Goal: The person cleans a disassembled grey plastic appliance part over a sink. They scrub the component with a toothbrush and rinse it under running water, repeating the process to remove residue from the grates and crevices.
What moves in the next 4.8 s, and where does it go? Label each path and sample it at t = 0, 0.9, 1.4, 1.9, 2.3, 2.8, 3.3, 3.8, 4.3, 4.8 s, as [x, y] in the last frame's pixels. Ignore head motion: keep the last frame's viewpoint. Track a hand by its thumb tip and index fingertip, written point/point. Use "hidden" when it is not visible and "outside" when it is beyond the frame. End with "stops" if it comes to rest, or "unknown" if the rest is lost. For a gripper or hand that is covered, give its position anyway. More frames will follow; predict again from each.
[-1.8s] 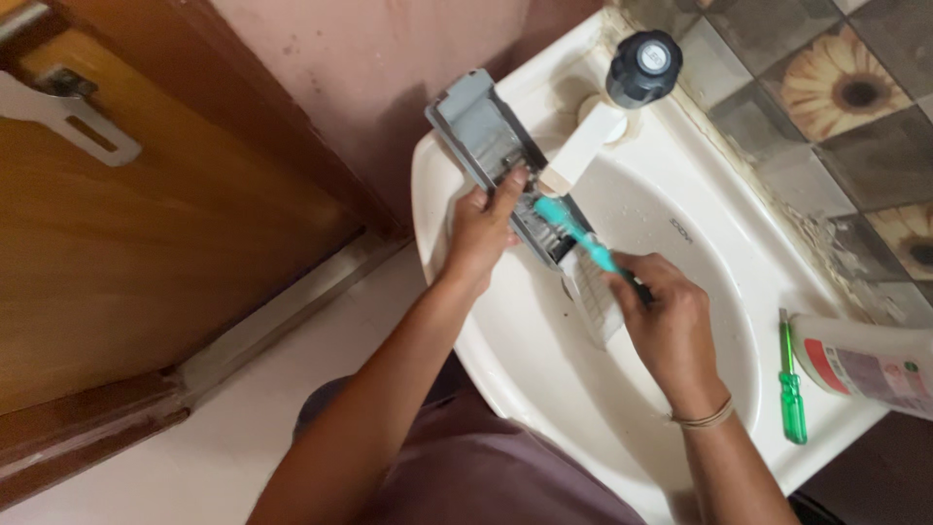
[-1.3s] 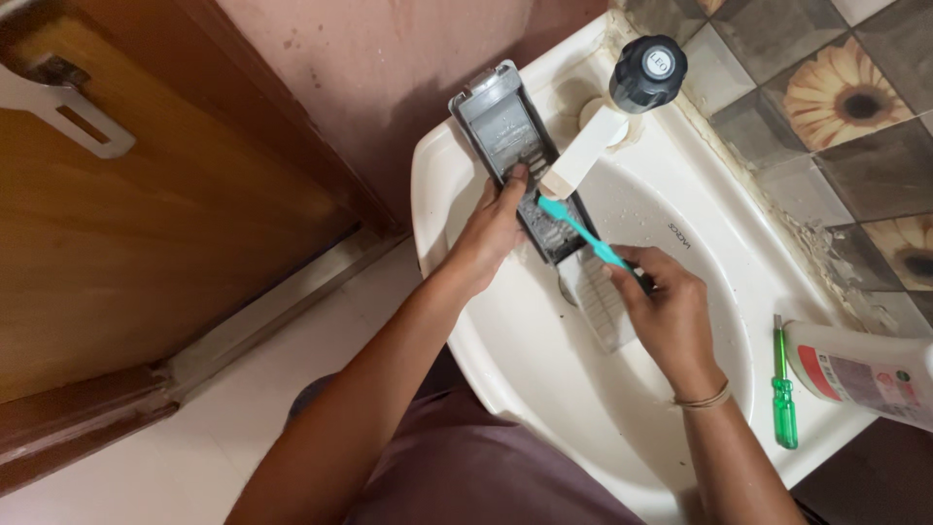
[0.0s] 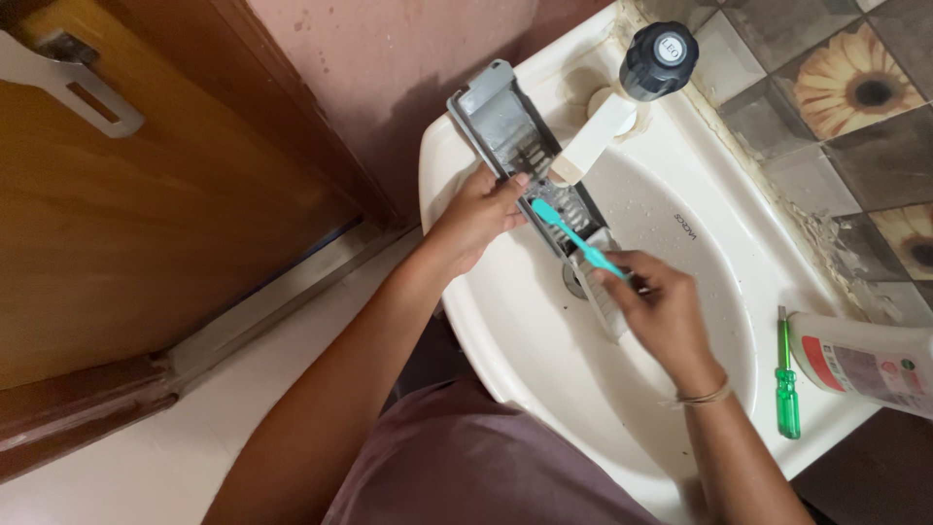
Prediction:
teal toothbrush: [585, 248] [593, 223] [587, 242] [585, 244] [589, 235] [584, 233] [592, 216] [601, 243] [604, 224] [588, 243]
right hand: [607, 271]/[611, 256] [608, 246]/[612, 233] [607, 257]/[608, 250] [605, 260]/[605, 252] [608, 251]/[611, 244] [604, 251]/[611, 240] [606, 242]/[615, 233] [618, 255]/[628, 242] [612, 247]/[618, 240] [603, 260]/[606, 256]

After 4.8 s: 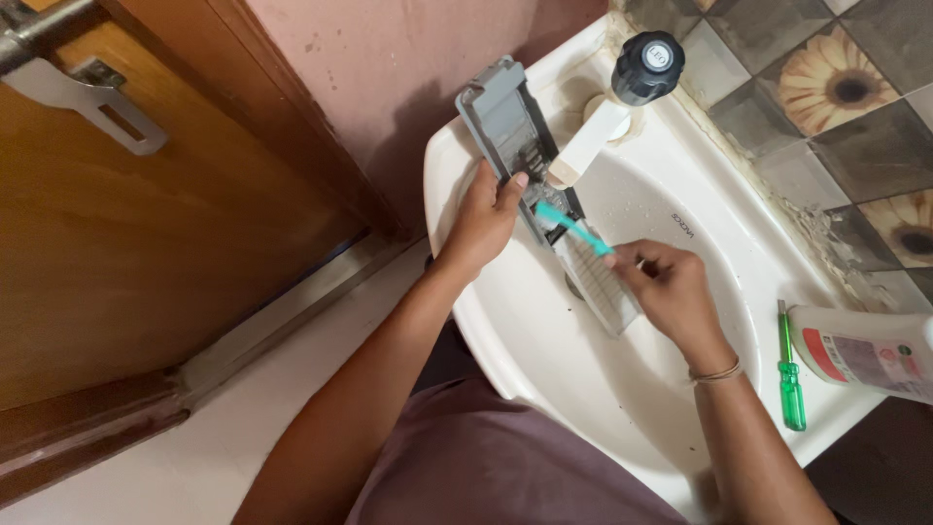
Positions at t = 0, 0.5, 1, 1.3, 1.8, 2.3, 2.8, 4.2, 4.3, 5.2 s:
grey plastic hinged lint filter: [545, 198] [545, 201] [545, 196] [544, 197] [538, 196] [546, 227] [550, 221] [560, 224] [568, 226] [576, 241]
teal toothbrush: [592, 241] [589, 242] [612, 247] [606, 253] [631, 238] [605, 241] [582, 260] [611, 258] [631, 237] [609, 217]
left hand: [522, 177]/[519, 158] [522, 176]/[519, 156] [521, 177]/[514, 153] [518, 176]/[513, 150] [512, 172]/[504, 143] [502, 200]/[518, 161] [529, 153]/[541, 158] [511, 133]/[534, 137] [516, 135]/[541, 147] [523, 150]/[568, 174]
right hand: [608, 256]/[611, 253] [605, 260]/[612, 253] [623, 267]/[629, 254] [620, 268]/[628, 256] [648, 259]/[654, 249] [588, 272]/[589, 255] [578, 278]/[592, 262] [627, 268]/[628, 270] [625, 260]/[628, 263] [601, 238]/[610, 263]

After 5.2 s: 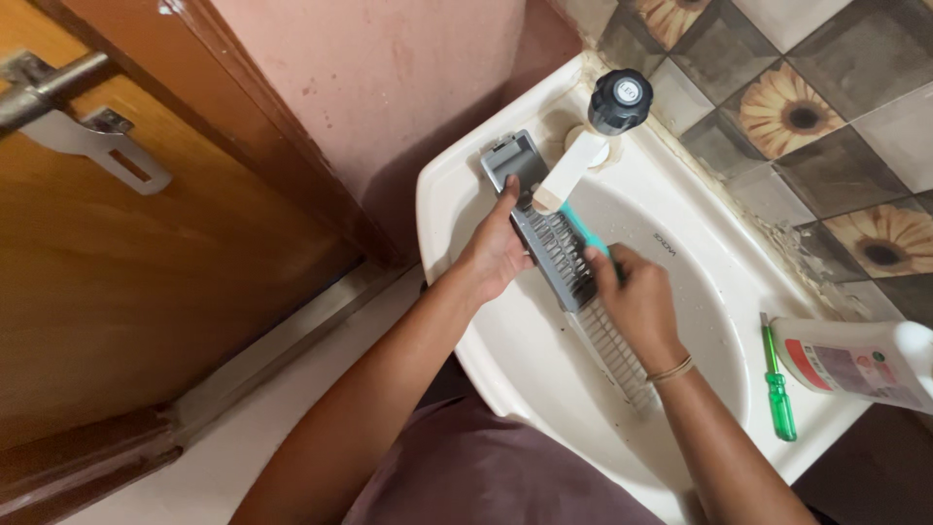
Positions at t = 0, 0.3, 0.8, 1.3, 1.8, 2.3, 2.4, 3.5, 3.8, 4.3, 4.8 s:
grey plastic hinged lint filter: [561, 262] [560, 262] [559, 260] [562, 256] [545, 229] [527, 209] [528, 212] [527, 208] [530, 206] [528, 206] [564, 236]
teal toothbrush: [590, 239] [576, 243] [573, 232] [608, 253] [596, 236] [607, 238] [588, 261] [585, 246] [589, 248] [617, 240] [625, 234]
left hand: [508, 179]/[551, 200] [505, 179]/[549, 197] [507, 179]/[546, 198] [500, 180]/[535, 186] [541, 227]/[517, 199] [529, 217]/[506, 182] [527, 219]/[507, 184] [518, 212]/[512, 189] [519, 211]/[513, 190] [513, 207]/[506, 180] [537, 224]/[536, 200]
right hand: [583, 259]/[593, 283] [576, 257]/[584, 269] [583, 245]/[594, 257] [597, 287]/[594, 283] [578, 249]/[573, 255] [612, 255]/[614, 245] [601, 274]/[602, 263] [590, 266]/[592, 253] [588, 276]/[590, 262] [620, 261]/[626, 248] [606, 266]/[613, 260]

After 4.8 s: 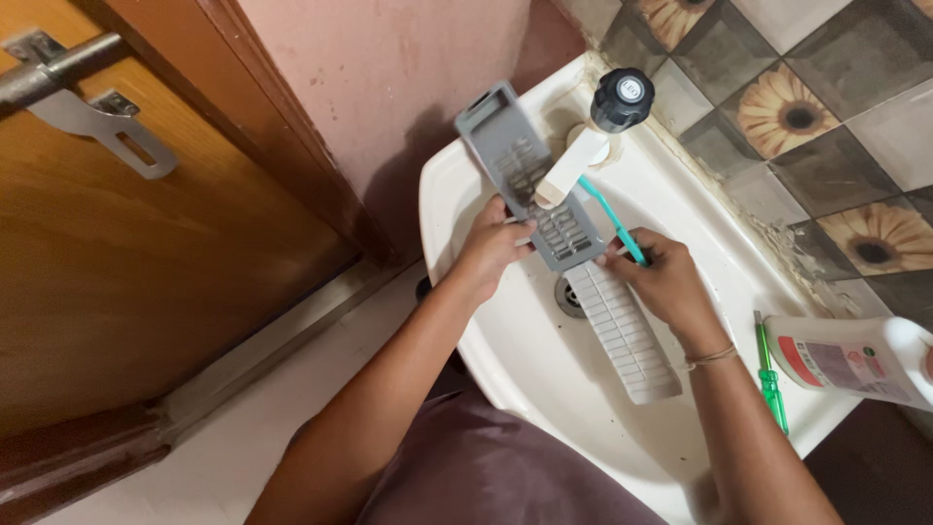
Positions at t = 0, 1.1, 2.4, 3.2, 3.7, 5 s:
grey plastic hinged lint filter: [560, 233] [574, 268] [522, 222] [529, 236] [533, 239] [527, 227]
teal toothbrush: [620, 230] [620, 255] [602, 257] [583, 248] [596, 247] [587, 243]
left hand: [533, 222]/[532, 198] [570, 246]/[533, 221] [501, 224]/[509, 190] [512, 204]/[518, 189] [513, 204]/[524, 197] [508, 209]/[514, 187]
right hand: [602, 261]/[608, 256] [612, 292]/[612, 289] [611, 286]/[611, 268] [593, 267]/[595, 260] [607, 264]/[610, 251] [599, 258]/[606, 243]

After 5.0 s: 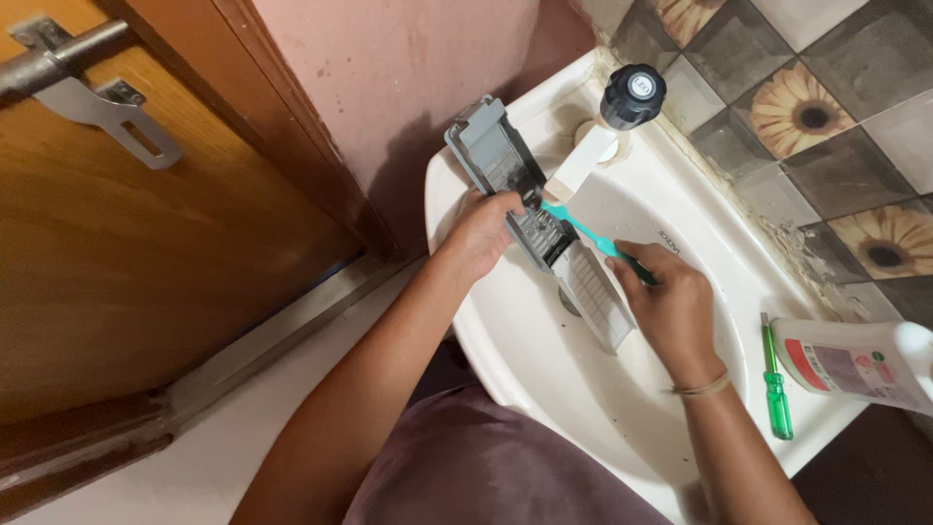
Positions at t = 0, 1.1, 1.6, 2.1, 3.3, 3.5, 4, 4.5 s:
teal toothbrush: [601, 244] [606, 260] [588, 253] [605, 251] [614, 248] [614, 244] [622, 252] [604, 257]
left hand: [520, 205]/[527, 183] [513, 203]/[516, 178] [512, 202]/[517, 177] [514, 201]/[521, 181] [540, 183]/[547, 172] stops
right hand: [613, 259]/[620, 244] [618, 276]/[624, 263] [600, 276]/[607, 264] [614, 273]/[618, 258] [628, 262]/[632, 251] [627, 261]/[632, 251] [634, 267]/[642, 261] [619, 273]/[631, 262]

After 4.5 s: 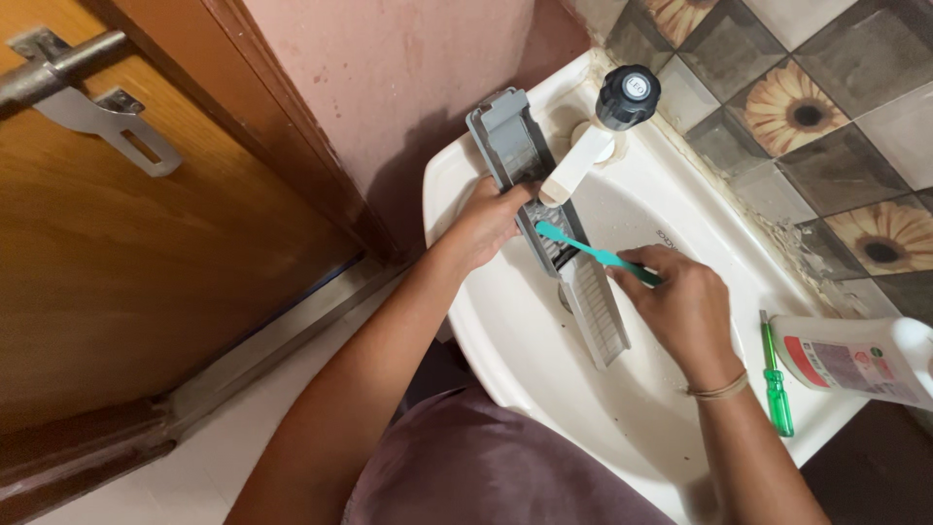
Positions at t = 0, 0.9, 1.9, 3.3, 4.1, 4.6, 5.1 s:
grey plastic hinged lint filter: [550, 229] [545, 227] [556, 243] [570, 257] stops
teal toothbrush: [601, 255] [615, 252] [609, 272] [618, 241] [594, 256] [585, 244] [593, 255]
left hand: [540, 183]/[548, 175] [538, 177]/[547, 172] [530, 159]/[548, 170] [533, 165]/[566, 194] [528, 168]/[552, 197] [522, 167]/[547, 194] [521, 168]/[545, 195]
right hand: [616, 271]/[628, 260] [628, 270]/[640, 264] [621, 282]/[629, 272] [618, 258]/[626, 253] [604, 271]/[610, 266] [591, 264]/[603, 257] [600, 271]/[609, 265]

